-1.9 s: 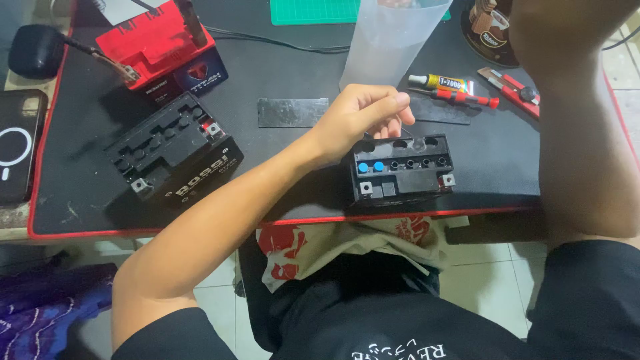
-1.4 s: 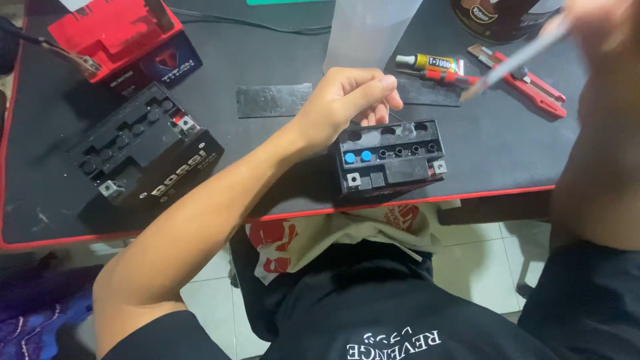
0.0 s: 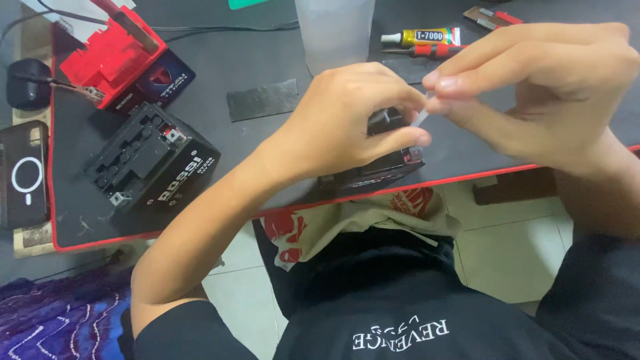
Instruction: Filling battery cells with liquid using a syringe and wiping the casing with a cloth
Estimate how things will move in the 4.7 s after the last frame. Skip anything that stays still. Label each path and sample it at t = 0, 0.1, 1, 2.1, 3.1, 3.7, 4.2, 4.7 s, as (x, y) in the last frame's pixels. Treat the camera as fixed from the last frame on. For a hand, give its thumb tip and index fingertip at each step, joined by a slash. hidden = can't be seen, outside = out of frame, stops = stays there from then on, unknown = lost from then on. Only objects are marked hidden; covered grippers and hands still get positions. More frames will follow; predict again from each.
clear plastic syringe: (424, 108) (428, 104) (435, 85) stops
left hand: (424, 135)/(421, 113) (426, 129)/(410, 122) (423, 139)/(410, 109) unknown
right hand: (420, 96)/(447, 89) (421, 97)/(450, 88) outside/(526, 13) (366, 76)/(366, 71) stops

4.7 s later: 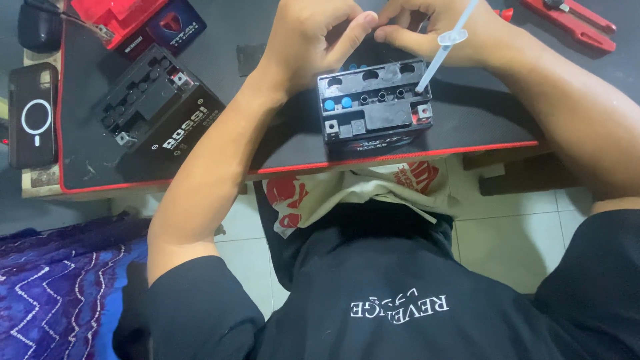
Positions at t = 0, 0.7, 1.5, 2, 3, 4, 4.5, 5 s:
left hand: (371, 17)/(357, 34) (372, 17)/(360, 34) (372, 18)/(360, 34) (372, 18)/(361, 35) (371, 21)/(363, 37) (370, 22)/(360, 37) (371, 22)/(354, 37) (358, 3)/(356, 23)

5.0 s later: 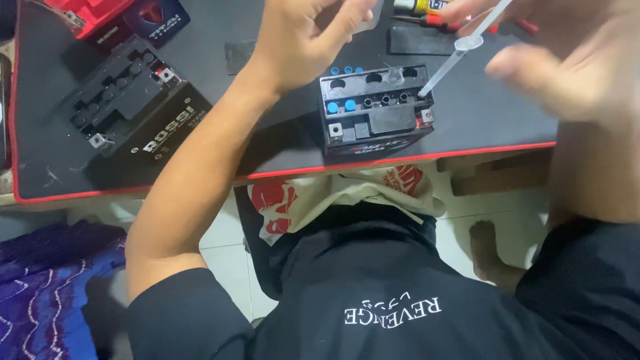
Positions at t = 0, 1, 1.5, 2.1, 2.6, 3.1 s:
left hand: (366, 4)/(360, 24) (369, 3)/(369, 20) (367, 5)/(372, 10) (366, 2)/(370, 18) (366, 2)/(367, 16) (366, 6)/(373, 12)
right hand: (487, 56)/(465, 28) (450, 70)/outside (438, 68)/outside (468, 63)/outside (480, 59)/outside (455, 54)/outside

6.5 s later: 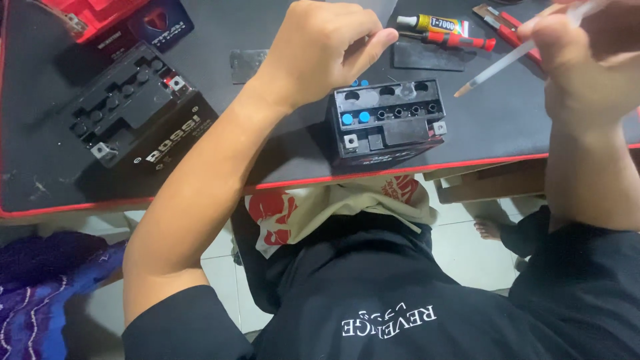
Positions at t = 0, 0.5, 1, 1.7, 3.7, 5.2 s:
clear plastic syringe: (525, 48) (524, 62) (507, 86) (498, 50) stops
left hand: (392, 33)/(365, 48) (388, 14)/(370, 37) (382, 6)/(367, 30) (439, 54)/(437, 52) (406, 1)/(385, 24) (407, 15)/(382, 31)
right hand: (535, 19)/(539, 20) (518, 53)/(582, 21) (491, 92)/(547, 47) (517, 58)/(490, 19) (409, 4)/(405, 27) (394, 28)/(395, 36)

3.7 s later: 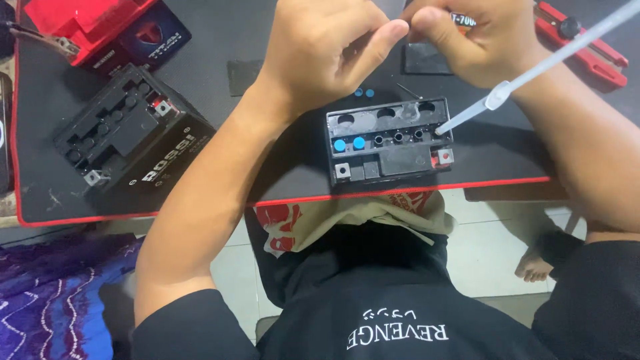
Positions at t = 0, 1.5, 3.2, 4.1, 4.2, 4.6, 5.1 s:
left hand: (401, 23)/(380, 45) (406, 35)/(379, 51) outside/(385, 18) (384, 8)/(386, 42) (379, 9)/(385, 40) (380, 12)/(382, 44) (386, 15)/(388, 45)
right hand: (413, 17)/(411, 38) (397, 41)/(400, 49) unknown

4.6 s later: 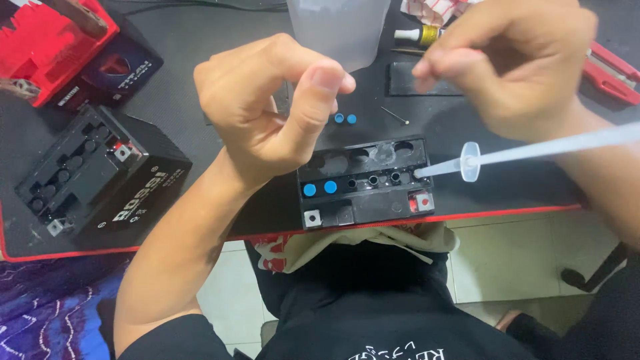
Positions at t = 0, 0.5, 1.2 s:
clear plastic syringe: (472, 161) (465, 161) (481, 151)
left hand: (324, 63)/(338, 90) (332, 66)/(344, 92) (247, 35)/(288, 67)
right hand: (431, 41)/(430, 64) (436, 172)/(503, 85) (465, 164)/(475, 142)

